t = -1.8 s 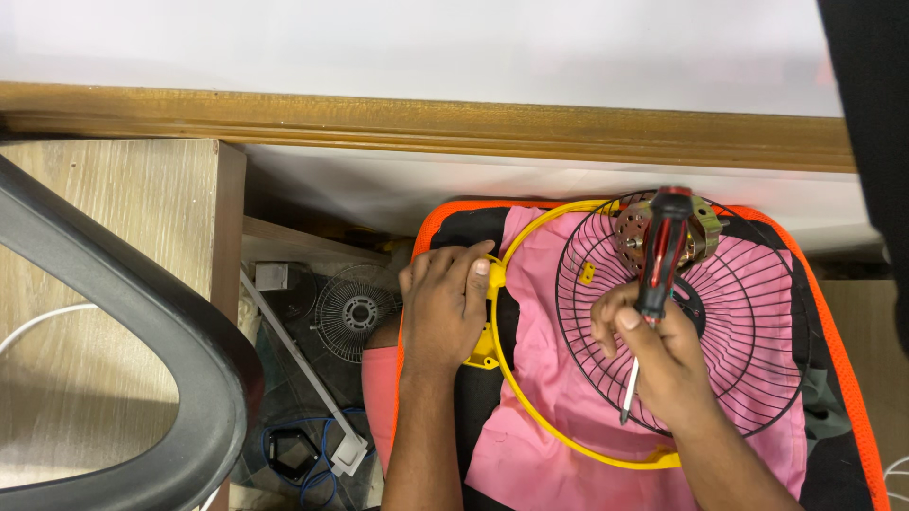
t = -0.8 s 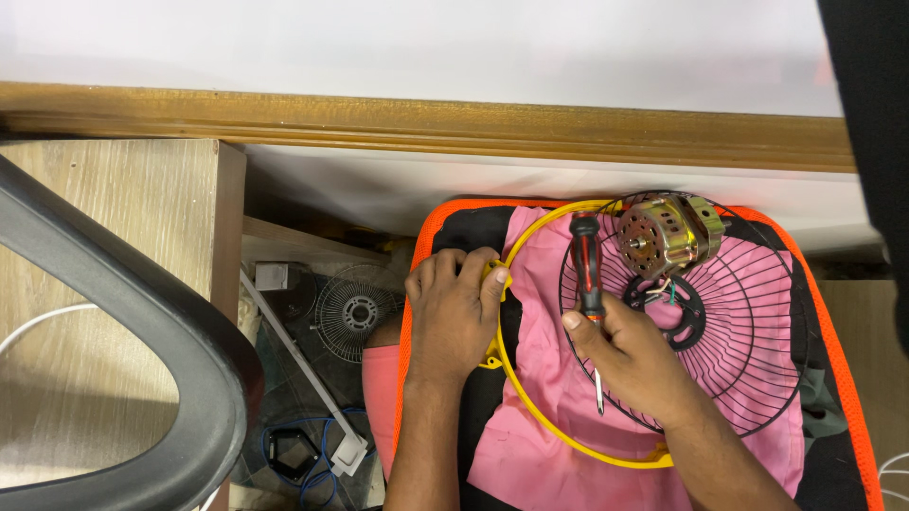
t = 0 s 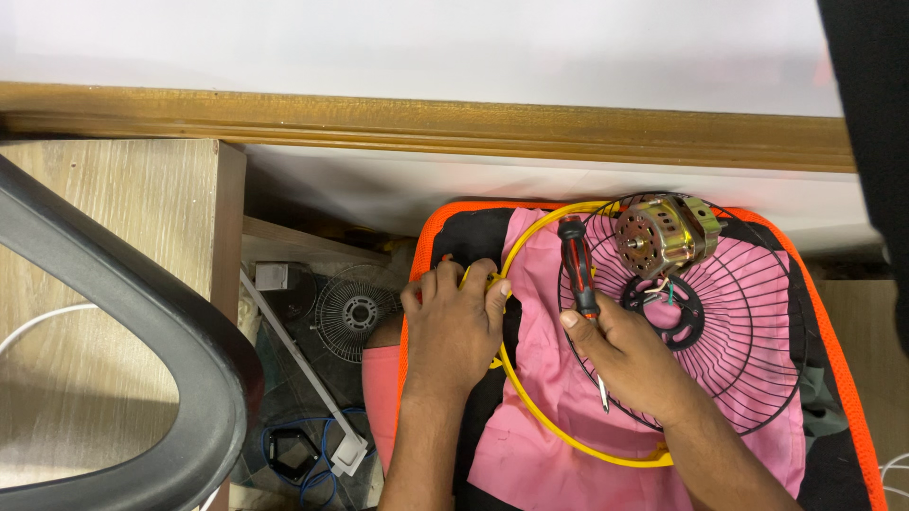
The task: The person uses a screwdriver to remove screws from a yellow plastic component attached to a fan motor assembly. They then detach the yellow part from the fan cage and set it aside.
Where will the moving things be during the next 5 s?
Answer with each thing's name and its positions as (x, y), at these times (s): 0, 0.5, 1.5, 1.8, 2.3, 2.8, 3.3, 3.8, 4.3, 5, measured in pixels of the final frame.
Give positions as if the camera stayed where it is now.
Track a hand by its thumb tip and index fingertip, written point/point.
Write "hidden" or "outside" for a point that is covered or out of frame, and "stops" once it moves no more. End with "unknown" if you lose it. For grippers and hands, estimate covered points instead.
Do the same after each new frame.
red and black screwdriver: (585, 298) (587, 305) (586, 307) (585, 308) (586, 308) (584, 308) (585, 308) (583, 308) (583, 309) (658, 332)
small yellow plastic mount: (493, 348) (484, 319) (481, 334) (480, 336) (482, 332) (483, 332) (480, 338) (480, 343) (480, 342) (482, 350)
left hand: (505, 284)/(488, 263) (503, 311)/(484, 280) (493, 325)/(471, 307) (473, 309)/(470, 316) (484, 331)/(463, 319) (490, 350)/(460, 327) (485, 366)/(466, 333) (488, 373)/(474, 341) (483, 369)/(473, 341) (495, 379)/(489, 324)
right hand: (567, 316)/(579, 333) (568, 324)/(577, 337) (568, 327)/(575, 337) (568, 328)/(576, 337) (569, 328)/(574, 334) (569, 328)/(577, 336) (568, 328)/(576, 336) (568, 328)/(577, 338) (568, 329)/(575, 337) (624, 365)/(599, 323)

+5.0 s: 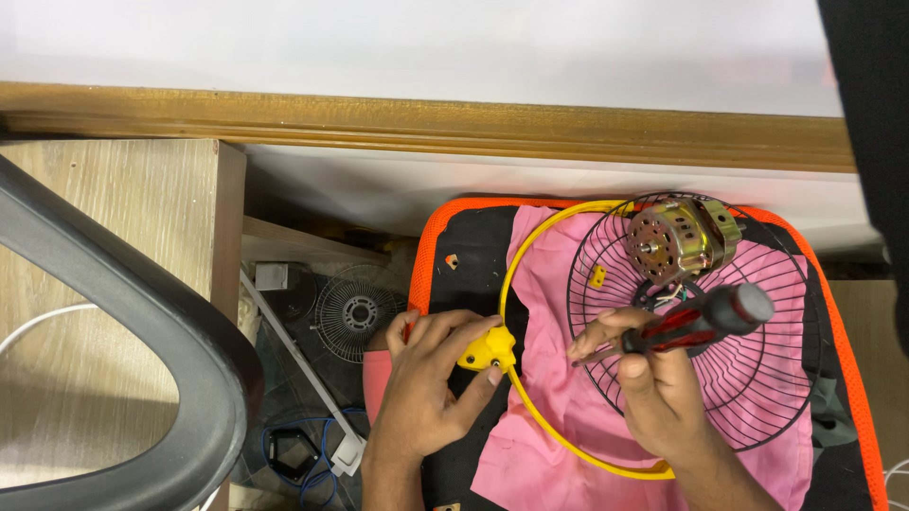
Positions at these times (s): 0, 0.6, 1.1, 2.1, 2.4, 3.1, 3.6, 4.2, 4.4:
red and black screwdriver: (668, 332) (565, 360) (541, 377) (550, 359) (608, 301) (628, 269) stops
curved yellow plastic bracket: (510, 359) (510, 361) (513, 377) (506, 363) (508, 365) (562, 392) (631, 335) stops
small yellow plastic mount: (487, 349) (483, 347) (476, 354) (484, 353) (481, 358) (522, 400) (604, 348) (602, 339) (600, 339)
left hand: (501, 379)/(495, 323) (506, 381)/(450, 286) (510, 388)/(465, 295) (509, 397)/(486, 318) (506, 391)/(487, 332) (548, 436)/(539, 364) (616, 368)/(616, 310) (612, 382)/(603, 307) (609, 385)/(599, 307)
right hand: (631, 366)/(605, 323) (573, 385)/(568, 335) (579, 413)/(561, 361) (575, 397)/(567, 351) (629, 346)/(628, 303) (641, 377)/(627, 329) (637, 366)/(642, 282) (635, 356)/(650, 293) (630, 358)/(645, 300)

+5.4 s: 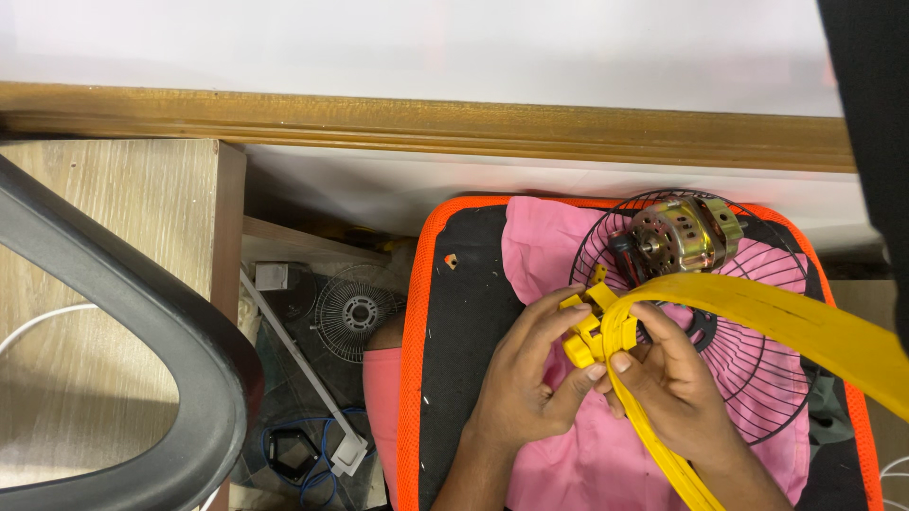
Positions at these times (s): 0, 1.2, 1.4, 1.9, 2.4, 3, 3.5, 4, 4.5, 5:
curved yellow plastic bracket: (614, 335) (609, 329) (593, 337) (579, 337) (589, 354) (560, 346) (576, 338) (587, 337) (585, 336) (580, 332)
small yellow plastic mount: (587, 331) (579, 331) (559, 340) (545, 337) (555, 350) (529, 332) (546, 336) (557, 339) (558, 328) (549, 333)
left hand: (602, 367)/(583, 310) (597, 369)/(573, 302) (586, 377)/(560, 299) (577, 358)/(544, 300) (587, 370)/(553, 315) (543, 341)/(537, 295) (563, 361)/(545, 296) (574, 368)/(560, 294) (558, 350)/(556, 290) (555, 353)/(545, 285)
right hand: (623, 367)/(629, 305) (625, 353)/(617, 311) (609, 377)/(601, 324) (582, 414)/(570, 373) (573, 454)/(560, 385) (552, 407)/(534, 392) (561, 400)/(542, 391) (560, 396)/(539, 382) (548, 394)/(536, 374) (546, 395)/(542, 381)

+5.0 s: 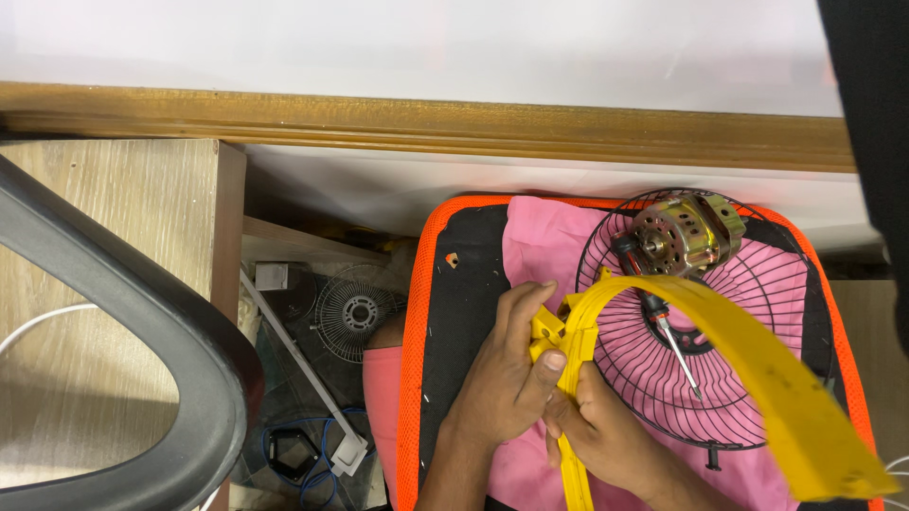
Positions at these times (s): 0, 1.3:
curved yellow plastic bracket: (579, 331) (566, 377)
small yellow plastic mount: (548, 332) (487, 304)
left hand: (555, 352)/(544, 284) (480, 325)/(449, 258)
right hand: (545, 395)/(542, 380) (537, 409)/(538, 362)

